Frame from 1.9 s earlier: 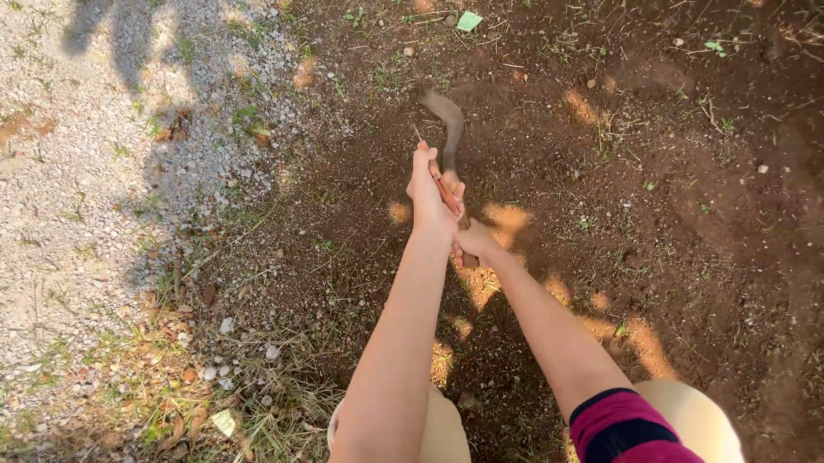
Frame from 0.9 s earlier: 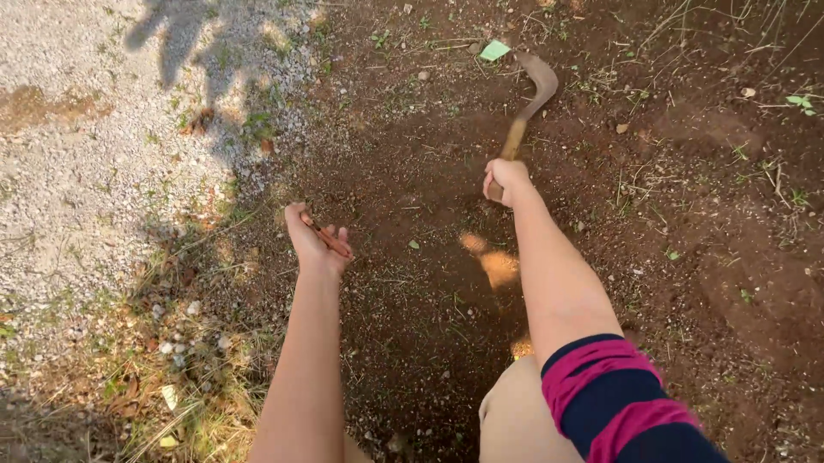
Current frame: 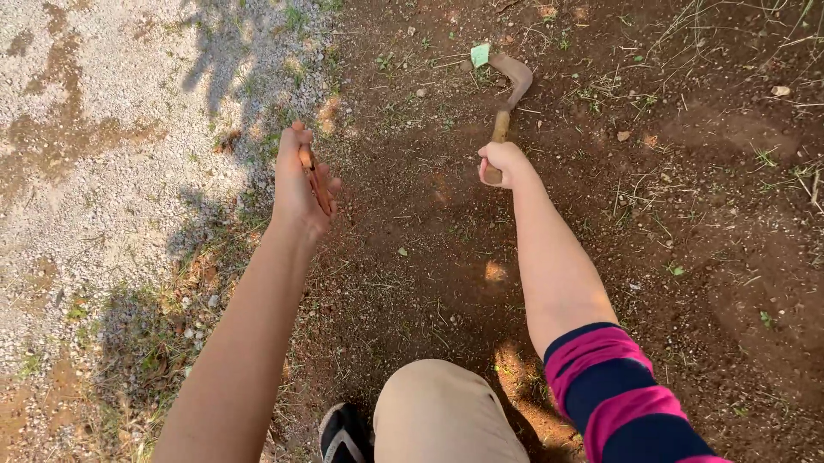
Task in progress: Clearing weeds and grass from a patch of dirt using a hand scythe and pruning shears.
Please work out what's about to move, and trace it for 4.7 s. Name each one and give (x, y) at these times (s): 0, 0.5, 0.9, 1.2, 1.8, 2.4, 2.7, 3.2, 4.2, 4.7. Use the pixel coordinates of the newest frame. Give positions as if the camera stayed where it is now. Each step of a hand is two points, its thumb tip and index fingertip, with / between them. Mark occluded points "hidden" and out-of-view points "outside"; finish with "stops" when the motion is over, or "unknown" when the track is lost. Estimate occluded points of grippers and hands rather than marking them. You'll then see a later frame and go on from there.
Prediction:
hand sickle with wooden handle: (503, 113) (506, 120) (495, 114) (496, 113) (510, 107) (534, 140) (534, 149) (522, 122) (525, 90) (515, 86)
pruning shears with orange handles: (313, 174) (280, 156) (233, 152) (189, 153) (228, 165) (221, 152) (232, 144) (262, 145) (253, 149) (267, 150)
small tile shard, pale green on one side and terracotta on the other: (480, 54) (493, 54) (494, 45) (500, 39) (512, 27) (532, 49) (528, 63) (517, 50) (509, 22) (497, 15)
left hand: (305, 130)/(300, 123) (263, 121)/(263, 112) (204, 125)/(220, 147) (152, 130)/(162, 135) (195, 145)/(202, 154) (188, 132)/(196, 136) (203, 125)/(207, 130) (236, 120)/(253, 142) (226, 125)/(247, 147) (241, 127)/(254, 151)
right hand: (479, 151)/(484, 152) (486, 165)/(489, 171) (467, 156)/(471, 158) (468, 152)/(470, 156) (485, 147)/(492, 151) (514, 191)/(521, 191) (521, 197)/(527, 196) (496, 162)/(502, 165) (499, 125)/(504, 130) (492, 124)/(496, 129)

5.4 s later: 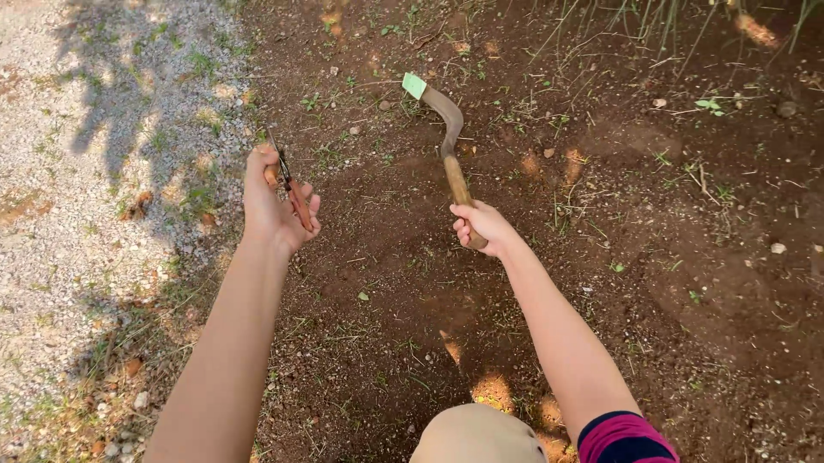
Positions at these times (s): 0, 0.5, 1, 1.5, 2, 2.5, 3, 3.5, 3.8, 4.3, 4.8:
hand sickle with wooden handle: (449, 156) (505, 187) (561, 225) (523, 186) (471, 165) (446, 151) (478, 176) (464, 175) (373, 143) (229, 148) (290, 132)
pruning shears with orange handles: (288, 184) (400, 163) (409, 175) (375, 206) (380, 228) (404, 214) (413, 205) (373, 205) (287, 218) (281, 217) (301, 212)
small tile shard, pale green on one side and terracotta on the other: (413, 85) (453, 94) (515, 130) (457, 90) (383, 82) (365, 83) (401, 105) (366, 111) (258, 85) (33, 97) (155, 95)
left hand: (272, 155)/(281, 167) (392, 128)/(394, 152) (400, 146)/(400, 168) (360, 163)/(377, 186) (369, 197)/(369, 221) (394, 189)/(399, 211) (406, 186)/(404, 209) (375, 191)/(371, 214) (295, 205)/(289, 241) (286, 203)/(287, 234) (309, 198)/(301, 236)
right hand: (453, 208)/(455, 206) (516, 255)/(514, 243) (564, 301)/(565, 289) (547, 263)/(545, 248) (512, 235)/(512, 227) (482, 210)/(480, 202) (513, 240)/(514, 229) (512, 235)/(512, 227) (428, 189)/(419, 187) (309, 186)/(301, 188) (353, 169)/(350, 170)

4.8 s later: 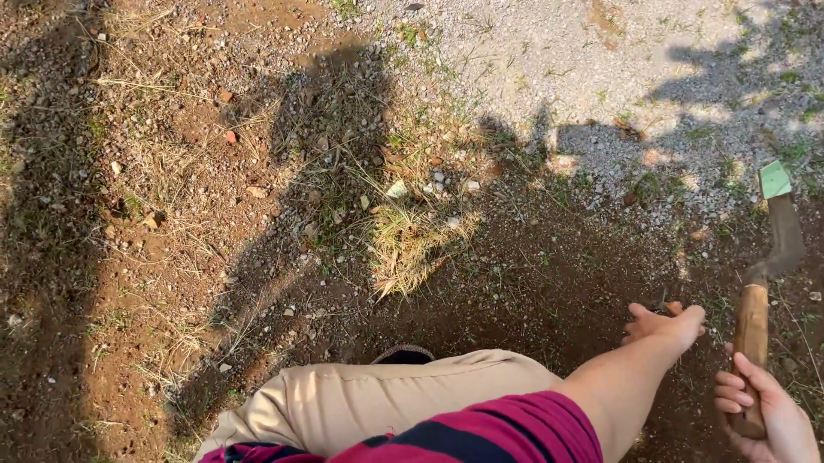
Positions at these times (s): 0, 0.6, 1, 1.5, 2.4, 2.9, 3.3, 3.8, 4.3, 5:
hand sickle with wooden handle: (756, 286) (632, 198) (585, 157) outside outside outside outside (802, 450) (795, 451) outside
pruning shears with orange handles: (666, 310) hidden hidden hidden (698, 363) (721, 410) (712, 410) (697, 401) (693, 397) (693, 373)
small tile shard, pale green on one side and terracotta on the other: (774, 180) (591, 89) (425, 218) stops
left hand: (700, 323)/(625, 308) (661, 303)/(629, 317) (655, 302)/(627, 314) (709, 328)/(658, 326) (732, 358)/(676, 357) (757, 407)/(707, 403) (759, 398)/(714, 397) (743, 386)/(697, 382) (741, 381)/(683, 376) (730, 360)/(686, 361)
right hand: (743, 358)/(730, 349) (644, 282)/(644, 277) (594, 245)/(595, 237) (796, 415)/(789, 423) outside outside outside outside outside (724, 418)/(741, 421)

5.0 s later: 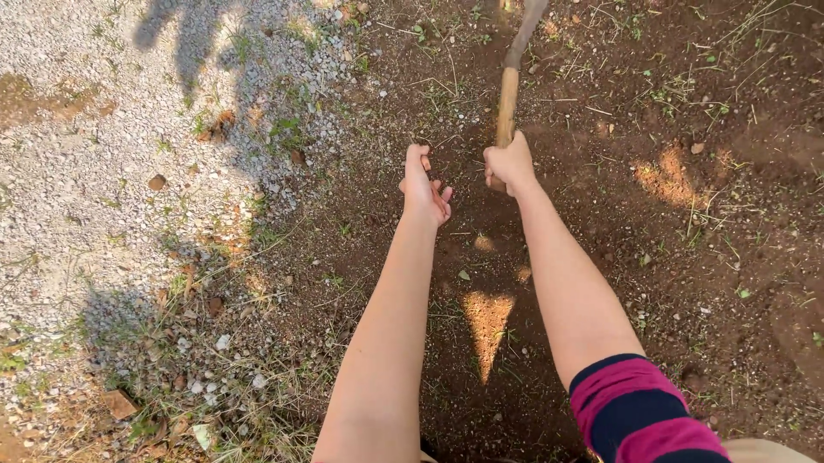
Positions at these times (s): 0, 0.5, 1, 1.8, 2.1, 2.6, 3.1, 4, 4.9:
hand sickle with wooden handle: (511, 71) (461, 150) (534, 165) (503, 210) (535, 197) (586, 188) (627, 172) (654, 122) (559, 155)
pruning shears with orange handles: (429, 177) (432, 180) (424, 193) (413, 197) (436, 200) (453, 197) (470, 201) (485, 209) (474, 196)
left hand: (428, 146)/(422, 169) (428, 144)/(427, 167) (419, 156)/(417, 176) (409, 154)/(405, 173) (435, 158)/(428, 179) (462, 161)/(456, 186) (482, 168)/(468, 188) (495, 172)/(481, 191) (482, 160)/(472, 178)
right hand: (485, 159)/(496, 141) (458, 231)/(464, 217) (499, 246)/(518, 225) (490, 296)/(508, 265) (507, 284)/(529, 255) (556, 259)/(564, 244) (599, 248)/(608, 234) (601, 195)/(619, 180) (530, 238)/(543, 214)

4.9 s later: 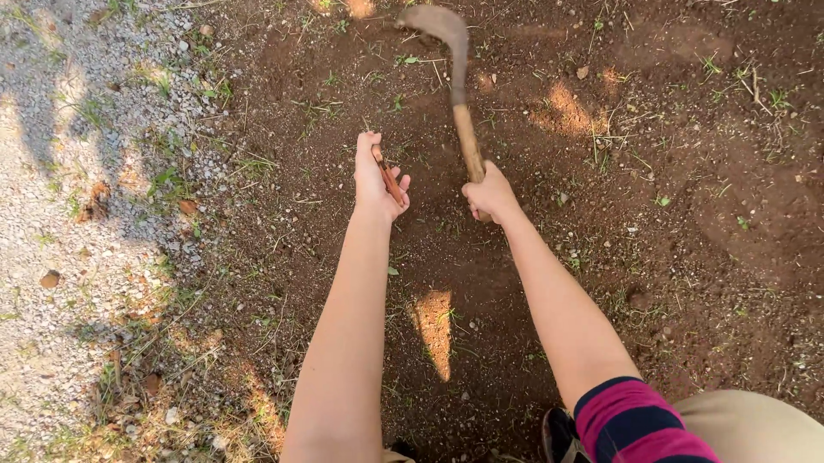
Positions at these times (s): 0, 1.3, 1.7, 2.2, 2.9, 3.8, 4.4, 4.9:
hand sickle with wooden handle: (460, 105) (493, 71) (424, 118) (436, 133) (498, 148) (484, 179) (507, 121) (544, 90)
pruning shears with orange handles: (385, 171) (353, 164) (366, 160) (346, 159) (300, 165) (322, 139) (329, 136) (340, 142)
left hand: (375, 134)/(381, 153) (341, 125)/(349, 146) (355, 119)/(366, 140) (333, 119)/(342, 138) (285, 120)/(295, 136) (315, 93)/(322, 112) (324, 93)/(320, 101) (337, 98)/(335, 111)
right hand: (457, 195)/(465, 167) (465, 157)/(480, 138) (416, 197)/(430, 178) (427, 215)/(442, 190) (455, 221)/(468, 207) (453, 254)/(467, 241) (474, 180)/(478, 176) (483, 170)/(501, 156)

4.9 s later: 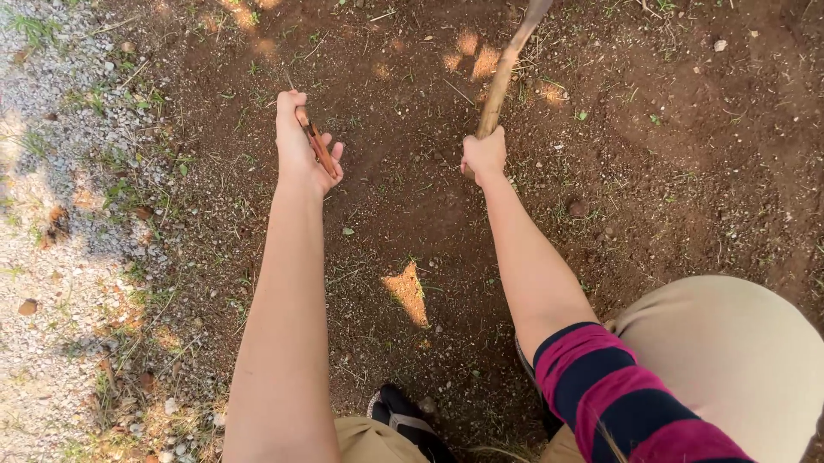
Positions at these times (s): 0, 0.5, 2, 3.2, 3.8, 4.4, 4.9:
hand sickle with wooden handle: (510, 54) (473, 95) (392, 211) (383, 115) (383, 90) (384, 124) (363, 136)
pruning shears with orange handles: (313, 136) (323, 133) (309, 169) (290, 179) (293, 176) (276, 170) (277, 173)
left hand: (301, 90)/(303, 107) (309, 85)/(309, 112) (293, 124)/(307, 145) (267, 144)/(276, 172) (272, 138)/(282, 160) (253, 137)/(260, 165) (251, 139)/(261, 165)
right hand: (463, 144)/(479, 128) (470, 162)/(491, 147) (432, 285)/(437, 254) (418, 181)/(423, 159) (398, 182)/(404, 161) (414, 199)/(425, 169) (414, 204)/(410, 174)

